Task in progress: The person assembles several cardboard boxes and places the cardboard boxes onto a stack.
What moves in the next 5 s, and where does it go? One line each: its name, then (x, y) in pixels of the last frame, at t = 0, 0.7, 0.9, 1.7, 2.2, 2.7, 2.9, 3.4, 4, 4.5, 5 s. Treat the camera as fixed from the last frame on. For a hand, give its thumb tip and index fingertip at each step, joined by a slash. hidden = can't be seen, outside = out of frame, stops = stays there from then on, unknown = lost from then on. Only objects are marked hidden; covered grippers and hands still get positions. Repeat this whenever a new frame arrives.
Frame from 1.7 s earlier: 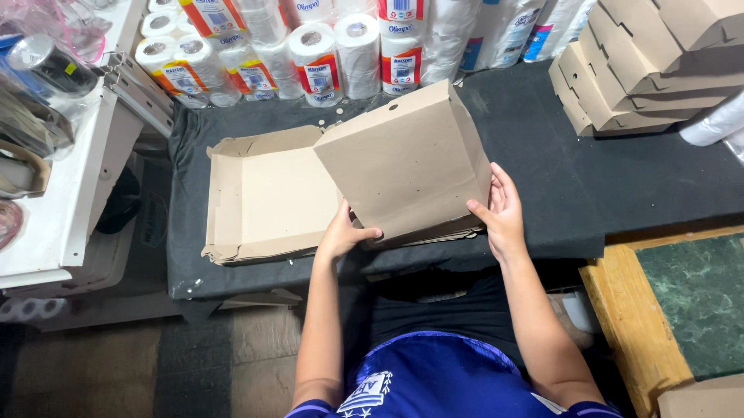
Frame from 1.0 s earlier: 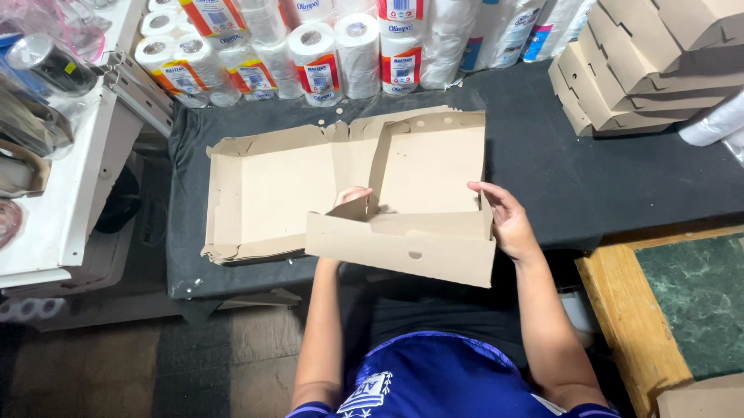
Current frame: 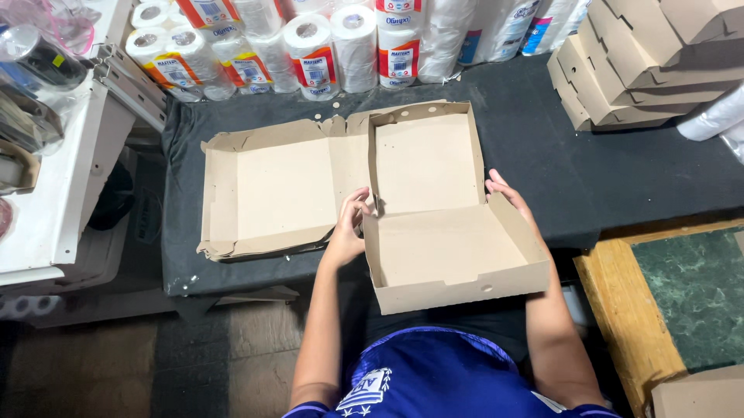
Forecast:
brown cardboard pizza box: (439, 209) (440, 162) (445, 154) (428, 159) (414, 154) (415, 152) (413, 151) (419, 147) (425, 144) stops
left hand: (389, 240)/(367, 215) (378, 220)/(381, 190) (396, 224)/(387, 206) (438, 213)/(447, 200) (447, 205)/(447, 194) (443, 203)/(444, 195) (442, 196)/(441, 188) (447, 186)/(446, 180) (447, 211)/(453, 170) (436, 204)/(452, 173) (446, 206)/(455, 174)
right hand: (490, 212)/(491, 184) (482, 188)/(500, 161) (497, 175)/(513, 161) (455, 210)/(463, 192) (475, 200)/(475, 199) (477, 198)/(478, 197) (477, 198)/(477, 197) (483, 195)/(484, 194) (483, 187)/(484, 181) (483, 175)/(488, 167) (495, 170)/(485, 165)

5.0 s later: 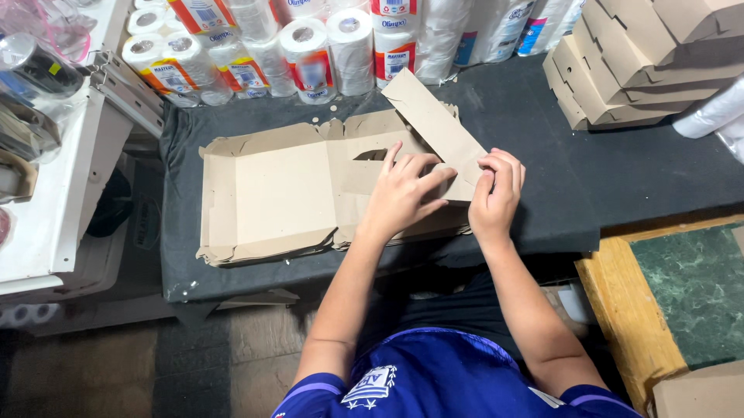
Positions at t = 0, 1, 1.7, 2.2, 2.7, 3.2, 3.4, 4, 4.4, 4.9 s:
brown cardboard pizza box: (421, 146) (428, 145) (431, 141) (428, 136) (429, 136) (430, 137) (430, 137) (431, 135) (431, 135) (427, 142)
left hand: (443, 205)/(452, 172) (450, 199)/(455, 167) (454, 202)/(462, 158) (464, 197)/(467, 156) (467, 200)/(470, 158) (469, 197)/(473, 157) (471, 200)/(476, 157) (469, 203)/(474, 162) (466, 204)/(472, 166) (463, 206)/(470, 168)
right hand: (491, 168)/(481, 163) (485, 160)/(492, 159) (483, 160)/(492, 156) (496, 160)/(490, 161) (490, 161)/(488, 162) (501, 163)/(497, 159) (502, 165)/(496, 164) (509, 161)/(493, 163) (498, 161)/(493, 163) (502, 163)/(489, 166)

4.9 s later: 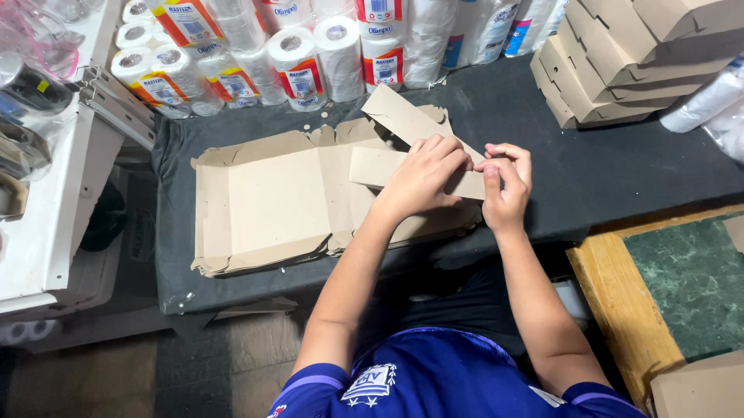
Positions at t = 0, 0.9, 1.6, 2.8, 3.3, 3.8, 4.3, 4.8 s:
brown cardboard pizza box: (416, 144) (405, 164) (405, 164) (412, 154) (408, 152) (414, 136) (415, 136) (406, 139)
left hand: (455, 206)/(459, 169) (445, 214)/(457, 174) (453, 207)/(459, 175) (438, 203)/(440, 201) (441, 202)/(431, 203) (436, 197)/(432, 194) (439, 200)/(437, 197) (420, 209)/(418, 208)
right hand: (490, 163)/(478, 166) (485, 172)/(470, 181) (452, 210)/(475, 151) (454, 195)/(470, 162) (452, 196)/(471, 166) (448, 197)/(465, 170) stops

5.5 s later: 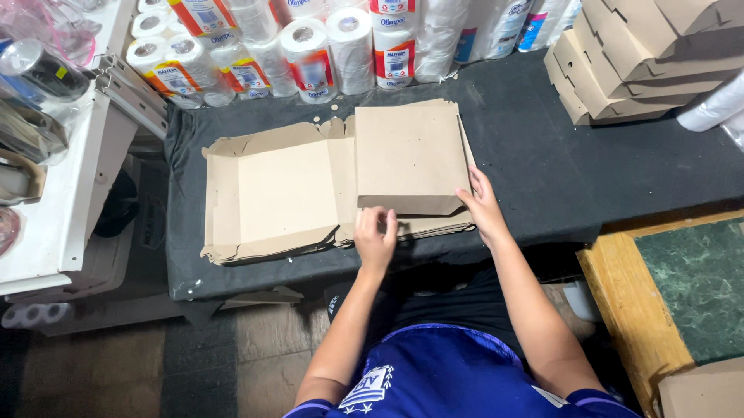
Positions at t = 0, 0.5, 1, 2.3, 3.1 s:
brown cardboard pizza box: (410, 156) (409, 156) (405, 160) (416, 174) (423, 138)
left hand: (391, 212)/(388, 216) (369, 189)/(355, 185) (370, 201)/(351, 190) (391, 228)/(365, 180) (390, 197)/(380, 186)
right hand: (457, 189)/(472, 164) (455, 187)/(469, 166) (455, 199)/(469, 169) (460, 215)/(480, 173) (475, 198)/(492, 182)

